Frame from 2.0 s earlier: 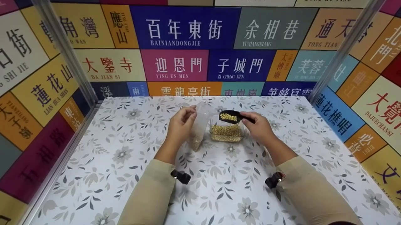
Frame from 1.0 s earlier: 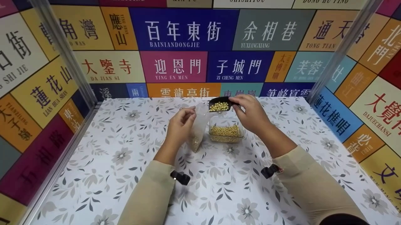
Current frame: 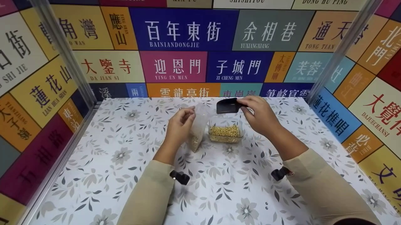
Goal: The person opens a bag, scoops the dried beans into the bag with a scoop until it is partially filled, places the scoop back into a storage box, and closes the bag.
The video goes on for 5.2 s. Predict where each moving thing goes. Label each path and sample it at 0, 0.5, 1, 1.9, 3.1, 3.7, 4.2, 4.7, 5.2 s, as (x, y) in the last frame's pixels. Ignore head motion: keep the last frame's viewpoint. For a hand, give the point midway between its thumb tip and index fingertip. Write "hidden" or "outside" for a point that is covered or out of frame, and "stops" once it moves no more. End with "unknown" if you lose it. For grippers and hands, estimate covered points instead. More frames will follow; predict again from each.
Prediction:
black plastic scoop: (230, 106) (236, 126) (236, 129) (235, 130) (225, 131) (224, 130) (226, 128) (230, 120) (227, 108)
right hand: (242, 102) (246, 120) (245, 122) (244, 123) (234, 126) (233, 125) (238, 122) (242, 116) (240, 104)

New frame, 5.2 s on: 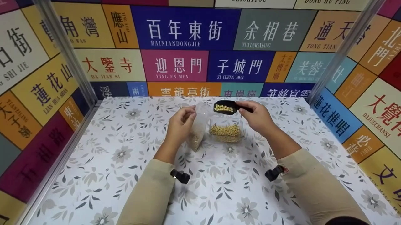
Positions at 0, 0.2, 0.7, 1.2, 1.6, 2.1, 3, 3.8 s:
black plastic scoop: (228, 108) (224, 105) (220, 103) (224, 104) (236, 107) (237, 119) (232, 126) (223, 126)
right hand: (242, 103) (237, 101) (231, 98) (237, 99) (248, 103) (247, 113) (242, 119) (233, 120)

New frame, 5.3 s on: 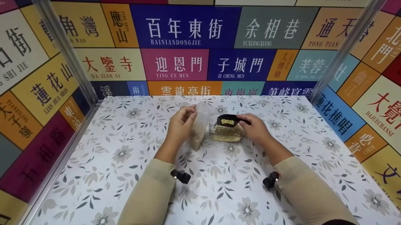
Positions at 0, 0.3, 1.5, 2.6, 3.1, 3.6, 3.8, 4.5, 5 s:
black plastic scoop: (230, 121) (231, 114) (218, 105) (236, 125) (235, 129) (234, 130) (230, 130) (224, 130) (222, 129)
right hand: (242, 115) (243, 109) (229, 100) (245, 118) (244, 122) (243, 123) (240, 123) (233, 125) (233, 123)

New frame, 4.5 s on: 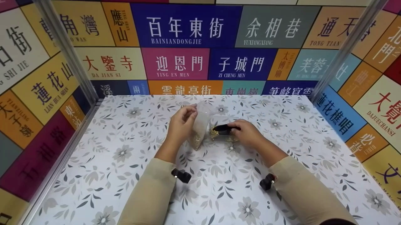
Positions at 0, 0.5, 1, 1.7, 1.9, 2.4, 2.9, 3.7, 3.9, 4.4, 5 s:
black plastic scoop: (224, 129) (223, 128) (228, 125) (235, 106) (231, 103) (221, 103) (227, 101) (224, 127) (223, 129) (222, 130) (242, 130)
right hand: (234, 124) (234, 122) (240, 120) (248, 103) (244, 100) (233, 97) (241, 97) (235, 122) (234, 124) (231, 120) (215, 114)

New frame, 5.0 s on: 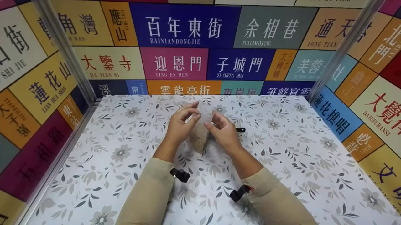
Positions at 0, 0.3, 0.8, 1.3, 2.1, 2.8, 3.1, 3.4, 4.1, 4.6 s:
clear plastic zip bag: (200, 130) (200, 129) (197, 131) (197, 133) (194, 137) stops
left hand: (204, 111) (198, 104) (193, 104) (193, 109) (185, 118) (185, 117) (186, 117) (189, 117) (191, 118) (194, 118)

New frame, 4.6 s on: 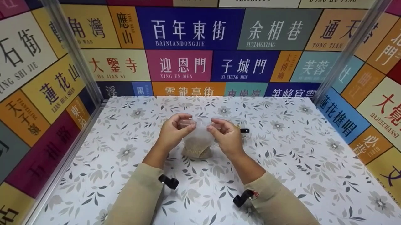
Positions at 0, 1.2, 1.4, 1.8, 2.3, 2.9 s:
left hand: (198, 118) (202, 121) (203, 121) (200, 120) (188, 116) (183, 112)
right hand: (214, 121) (210, 122) (209, 122) (211, 121) (218, 117) (219, 114)

